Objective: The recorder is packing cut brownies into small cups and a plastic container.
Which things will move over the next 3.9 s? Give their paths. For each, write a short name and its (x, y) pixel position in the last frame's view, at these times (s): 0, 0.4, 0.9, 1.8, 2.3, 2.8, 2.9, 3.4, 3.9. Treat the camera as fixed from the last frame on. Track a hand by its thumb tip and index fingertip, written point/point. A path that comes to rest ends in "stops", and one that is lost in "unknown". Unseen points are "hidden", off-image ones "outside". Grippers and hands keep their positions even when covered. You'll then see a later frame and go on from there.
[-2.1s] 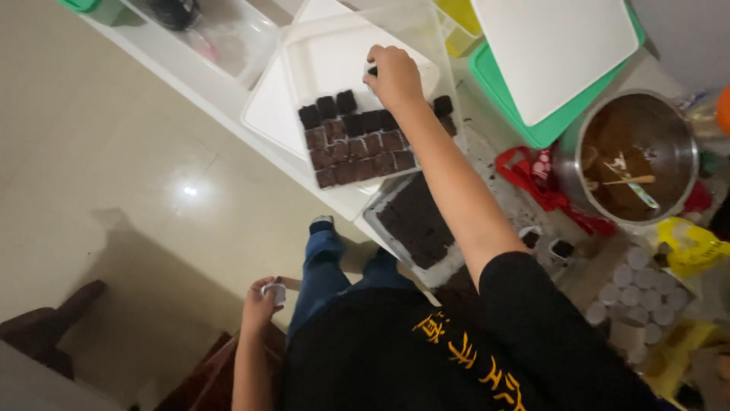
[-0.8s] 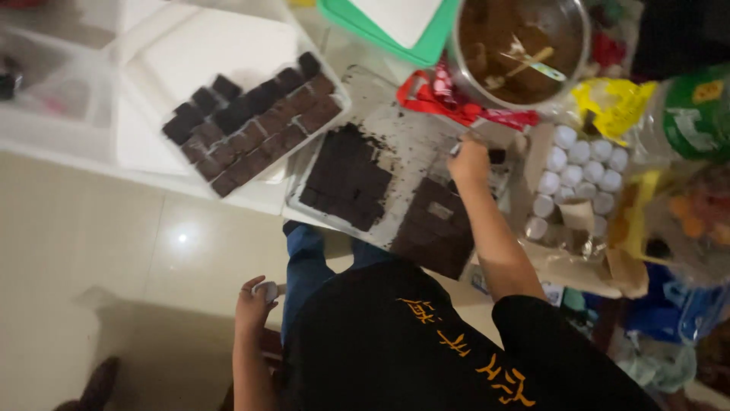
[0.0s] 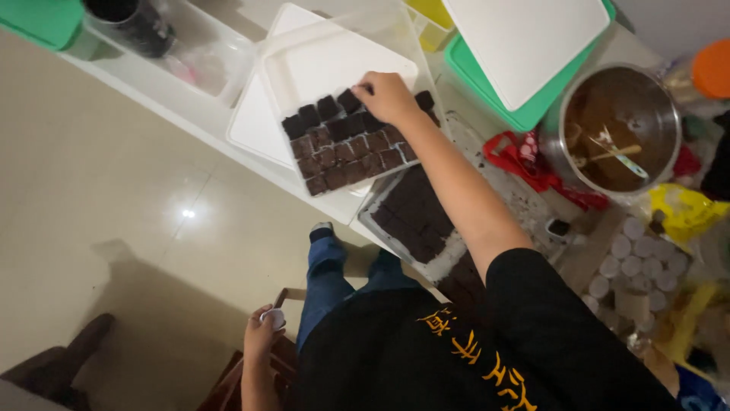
dark brownie in paper cup: (367, 90) (359, 111) stops
dark brownie in paper cup: (558, 227) (558, 227) (542, 224) (373, 77) (369, 103) (377, 105) stops
dark brownie in paper cup: (534, 241) (534, 241) (534, 241) (534, 241) (534, 241) (534, 241) (534, 241) (511, 248) (511, 246)
stack of white paper cups: (273, 319) (283, 301) (292, 285) (275, 321) (279, 302) (294, 312) (299, 304) (335, 291) (330, 294)
left hand: (271, 313)/(271, 305) (281, 296)/(282, 288) (294, 279)/(295, 272) (272, 315)/(273, 308) (278, 297)/(279, 287) (294, 305)/(295, 298) (299, 295)/(301, 289) (338, 287)/(343, 275) (334, 291)/(337, 283)
right hand: (353, 91)/(360, 85) (423, 156)/(438, 123) (543, 228)/(545, 205) (378, 90)/(363, 53) (386, 110)/(359, 89) (347, 167)/(349, 137) (349, 238)/(352, 204) (495, 247)/(514, 233) (500, 242)/(519, 223)

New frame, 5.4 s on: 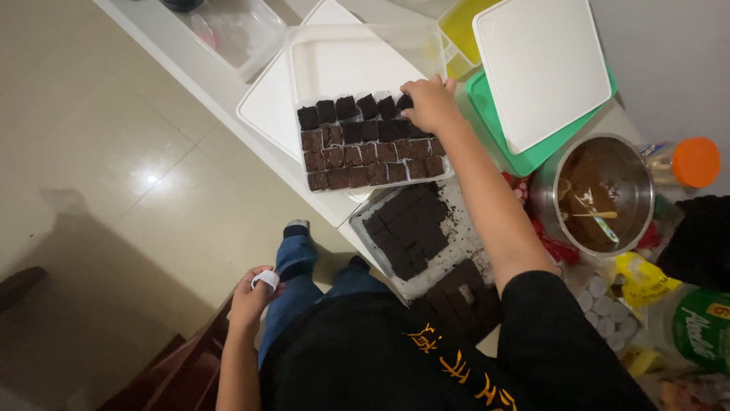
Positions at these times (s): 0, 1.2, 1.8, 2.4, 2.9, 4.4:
stack of white paper cups: (265, 281) (258, 284) (261, 278) (386, 248) (418, 292) (391, 287)
left hand: (266, 278)/(271, 269) (259, 280)/(263, 272) (260, 275)/(266, 265) (383, 250)/(388, 238) (430, 295)/(433, 282) (394, 284)/(404, 273)
right hand: (405, 117)/(403, 92) (423, 109)/(419, 86) (363, 111)/(370, 91) (404, 258)/(415, 239) (436, 292)/(435, 281) (472, 277)/(490, 272)

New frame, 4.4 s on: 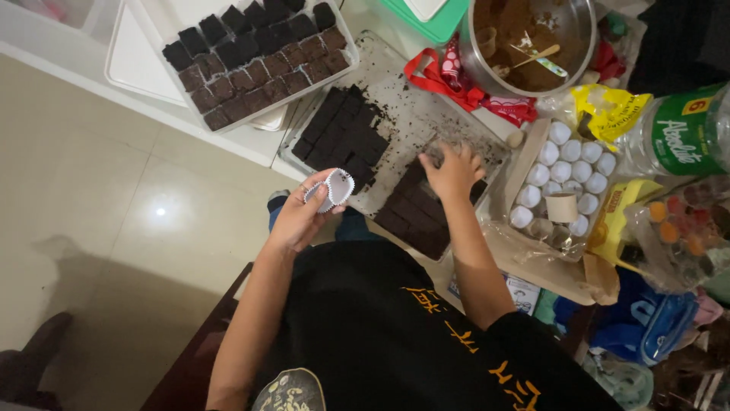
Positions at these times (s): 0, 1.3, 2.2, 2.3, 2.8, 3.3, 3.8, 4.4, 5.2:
stack of white paper cups: (325, 192) (353, 194) (329, 185) (320, 189) (308, 192) (362, 179) (352, 176) (357, 186) (410, 178)
white paper cup: hidden (375, 185) (408, 159) (421, 143) (427, 133) (425, 116) stops
left hand: (324, 186)/(336, 174) (362, 186)/(369, 175) (338, 179)/(332, 160) (325, 180)/(324, 167) (315, 183)/(316, 174) (363, 179)/(364, 168) (350, 173)/(357, 165) (370, 201)/(351, 141) (348, 183)/(347, 174)
right hand: (423, 156)/(440, 144) (386, 179)/(386, 168) (412, 157)/(408, 144) (422, 140)/(422, 128) (429, 134)/(432, 121) (382, 165)/(380, 152) (373, 166)/(380, 138) (380, 185)/(378, 155) (404, 170)/(411, 150)

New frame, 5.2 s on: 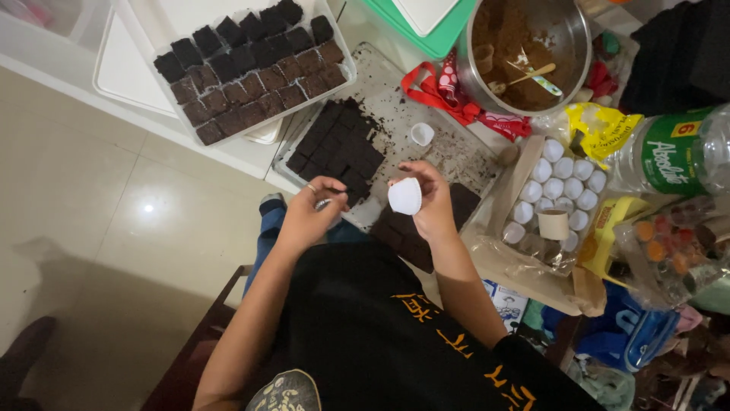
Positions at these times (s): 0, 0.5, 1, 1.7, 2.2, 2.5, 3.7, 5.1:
stack of white paper cups: (405, 195) (395, 191) (414, 169) (435, 145) (393, 185) (385, 183) (344, 196) (357, 198)
white paper cup: hidden hidden hidden hidden hidden (412, 174) (442, 137) (445, 136)
left hand: (343, 199)/(342, 190) (386, 206)/(373, 184) (348, 214)/(340, 197) (327, 207)/(324, 194) (391, 197)/(386, 178) (383, 193)/(380, 177) (341, 203)/(340, 191) (349, 203)/(354, 185)
right hand: (399, 187)/(407, 167) (403, 185)/(403, 163) (399, 95)/(393, 84) (443, 141)/(445, 132) (402, 177)/(418, 153) (423, 174)/(439, 154) (450, 156)/(450, 127) (365, 198)/(381, 169)

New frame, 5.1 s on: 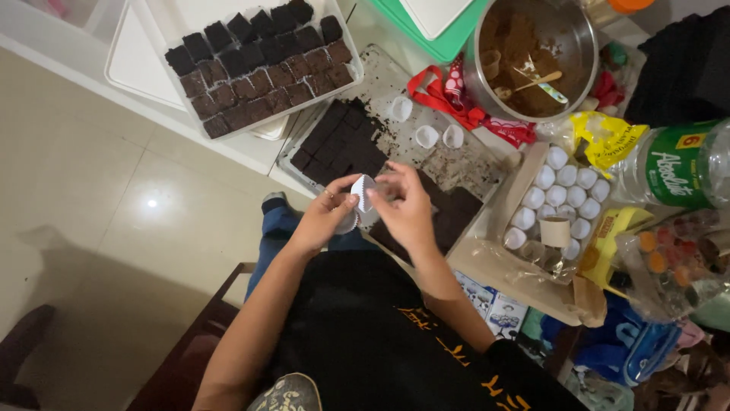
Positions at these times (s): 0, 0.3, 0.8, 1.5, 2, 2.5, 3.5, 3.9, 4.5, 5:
stack of white paper cups: (362, 194) (363, 198) (374, 200) (399, 209) (427, 216) (461, 211) (445, 181) (443, 177) (454, 168) (449, 169)
white paper cup: hidden hidden hidden hidden hidden (421, 145) (420, 129) stops
white paper cup: hidden hidden hidden hidden hidden hidden hidden hidden (418, 81) (417, 60)
left hand: (354, 199)/(360, 181) (358, 203)/(366, 181) (360, 199)/(358, 176) (396, 205)/(388, 198) (432, 207)/(429, 207) (423, 152)/(418, 151) (454, 169)/(451, 166) (453, 160)/(449, 160) (415, 97)/(414, 98) (433, 97)/(433, 82)
right hand: (370, 194)/(387, 165) (373, 191)/(382, 170) (384, 190)/(391, 169) (428, 206)/(439, 184) (444, 193)/(423, 186) (491, 200)/(469, 189) (454, 163)/(436, 160) (455, 160)/(434, 157) (477, 157)/(460, 148) (472, 159)/(451, 150)

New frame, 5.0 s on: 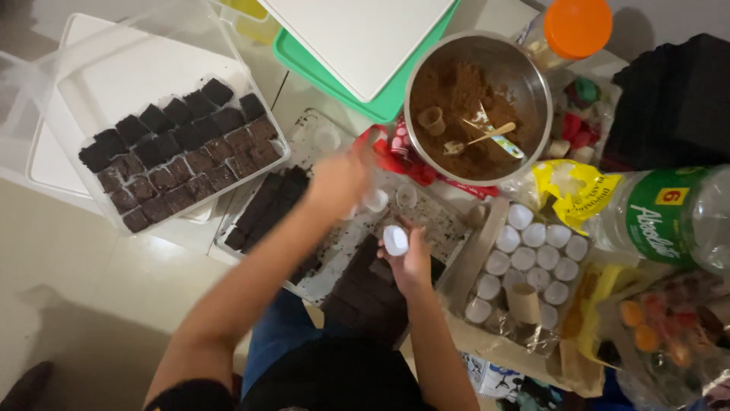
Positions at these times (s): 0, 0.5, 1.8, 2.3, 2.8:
stack of white paper cups: (396, 240) (386, 244) (338, 280) (352, 276) (393, 247)
white paper cup: hidden hidden (395, 230) (420, 221) (420, 221)
left hand: (360, 172)/(360, 153) (380, 237)/(385, 231) (332, 273)/(330, 264) (340, 269)/(343, 264) (385, 246)/(382, 237)
right hand: (420, 227)/(398, 217) (404, 224)/(380, 226) (392, 226)/(410, 203) (406, 248)/(432, 229) (412, 234)/(393, 230)

